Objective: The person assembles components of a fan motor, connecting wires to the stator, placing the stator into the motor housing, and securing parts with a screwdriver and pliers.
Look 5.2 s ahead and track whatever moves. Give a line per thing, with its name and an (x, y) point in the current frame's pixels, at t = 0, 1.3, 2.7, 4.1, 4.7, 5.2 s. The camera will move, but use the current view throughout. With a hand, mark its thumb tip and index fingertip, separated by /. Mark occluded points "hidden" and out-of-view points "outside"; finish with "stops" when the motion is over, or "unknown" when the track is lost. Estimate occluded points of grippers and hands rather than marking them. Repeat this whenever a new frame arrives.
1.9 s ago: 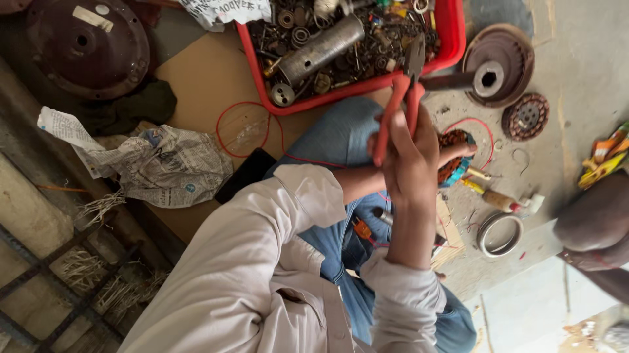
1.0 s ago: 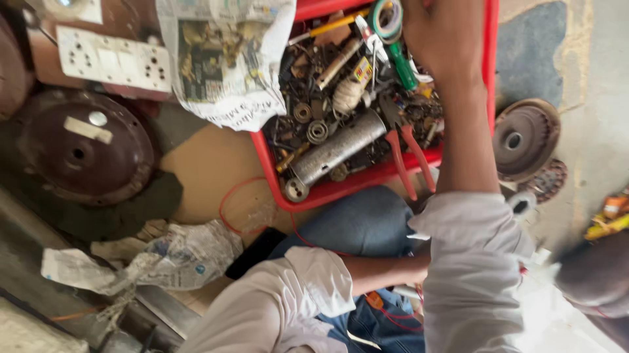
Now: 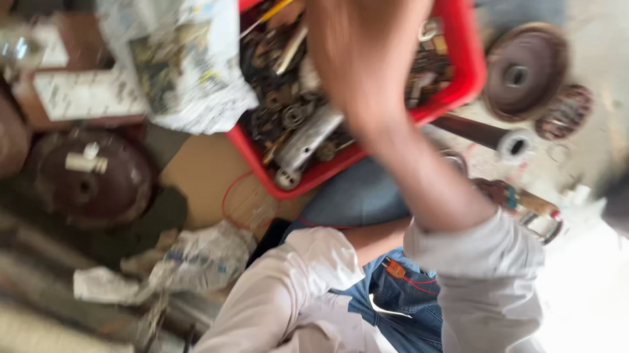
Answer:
red-handled combination pliers: hidden outside (507, 310) (501, 301) (510, 308) (522, 316)
teal and copper stator with shaft: (503, 194) (504, 274) (500, 276) (488, 268) (487, 260) (489, 267)
left hand: (497, 228)/(492, 213) (504, 301)/(503, 233) (517, 278)/(505, 255) (509, 266)/(496, 232) (505, 280)/(487, 230) (510, 276)/(491, 249)

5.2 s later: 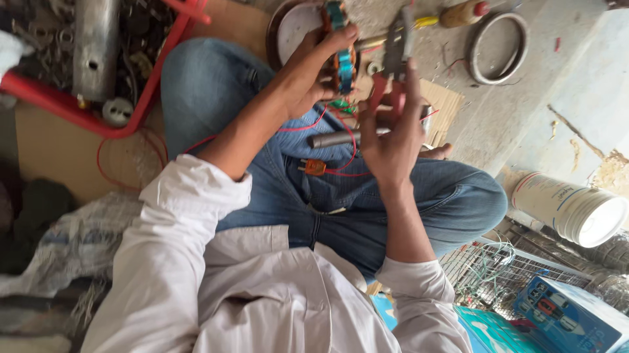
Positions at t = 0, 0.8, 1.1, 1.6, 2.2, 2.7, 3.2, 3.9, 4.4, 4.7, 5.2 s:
red-handled combination pliers: (393, 75) (381, 71) (373, 73) (402, 72) (407, 72) (383, 72) (391, 69) (372, 77) (389, 76) (419, 81) (374, 77)
left hand: (345, 36)/(345, 30) (358, 62)/(329, 8) (352, 42)/(339, 12) (349, 44)/(335, 22) (351, 55)/(328, 5) (346, 45)/(335, 17) (342, 32)/(348, 27) (350, 37)/(345, 18) (349, 53)/outside (356, 62)/(334, 2) (347, 51)/(337, 28)
right hand: (364, 105)/(406, 65) (377, 101)/(419, 61) (370, 104)/(412, 63) (368, 103)/(414, 65) (371, 103)/(416, 66) (370, 104)/(412, 66) (366, 102)/(410, 65) (367, 108)/(411, 62) (364, 109)/(406, 70) (373, 102)/(424, 72) (364, 106)/(399, 67)

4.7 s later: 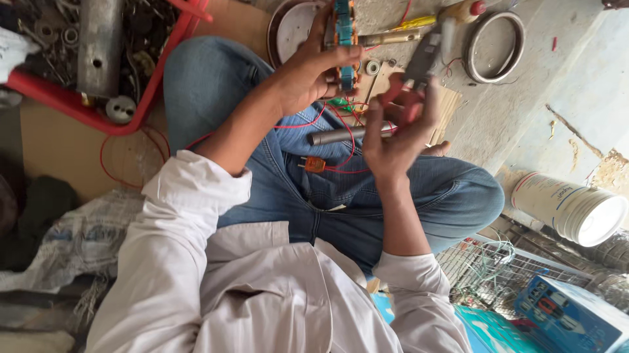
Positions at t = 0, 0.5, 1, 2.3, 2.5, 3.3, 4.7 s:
red-handled combination pliers: (414, 82) (370, 79) (384, 87) (375, 68) (405, 82) (373, 74) (373, 86)
teal and copper stator with shaft: (344, 43) (332, 59) (339, 62) (341, 52) (340, 49) (344, 56) (335, 59)
left hand: (353, 64)/(332, 8) (344, 54)/(334, 33) (345, 65)/(325, 18) (340, 35)/(331, 13) (348, 53)/(323, 13) (350, 48)/(342, 19) (337, 41)/(334, 34)
right hand: (370, 103)/(419, 74) (361, 107)/(395, 70) (364, 113)/(404, 76) (369, 102)/(408, 61) (371, 106)/(411, 71) (369, 104)/(409, 65) (358, 118)/(392, 80)

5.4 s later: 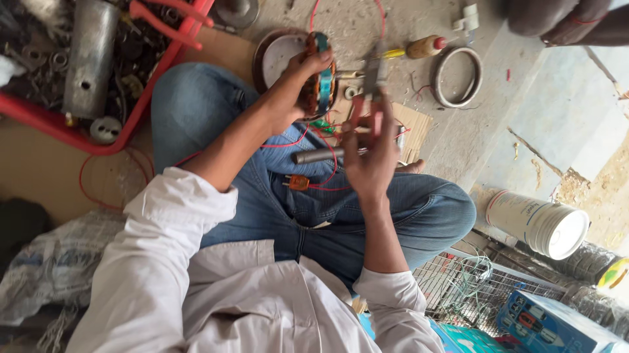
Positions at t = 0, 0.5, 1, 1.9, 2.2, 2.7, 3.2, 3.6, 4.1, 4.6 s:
red-handled combination pliers: (370, 96) (351, 93) (388, 117) (368, 92) (354, 95) (386, 100) (359, 95) (387, 105) (397, 119) (407, 102)
teal and copper stator with shaft: (321, 75) (324, 78) (322, 73) (322, 69) (322, 77) (330, 73) (323, 80) (313, 73) (315, 46) (329, 52)
brown round motor housing cover: (287, 63) (287, 63) (287, 63) (287, 63) (287, 63) (287, 63) (287, 63) (287, 63) (287, 63) (346, 84)
left hand: (326, 60)/(323, 56) (319, 44)/(339, 76) (315, 47)/(324, 56) (320, 47)/(331, 53) (320, 53)/(332, 57) (333, 82)/(315, 43) (326, 65)/(321, 53) (305, 47)/(322, 62) (308, 54)/(314, 13) (344, 102)/outside
right hand: (346, 128)/(379, 94) (346, 121)/(382, 87) (356, 131)/(401, 104) (350, 122)/(382, 87) (346, 123)/(376, 89) (355, 123)/(394, 94) (348, 125)/(379, 92) (358, 124)/(398, 95) (373, 121)/(402, 105) (331, 98)/(334, 100)

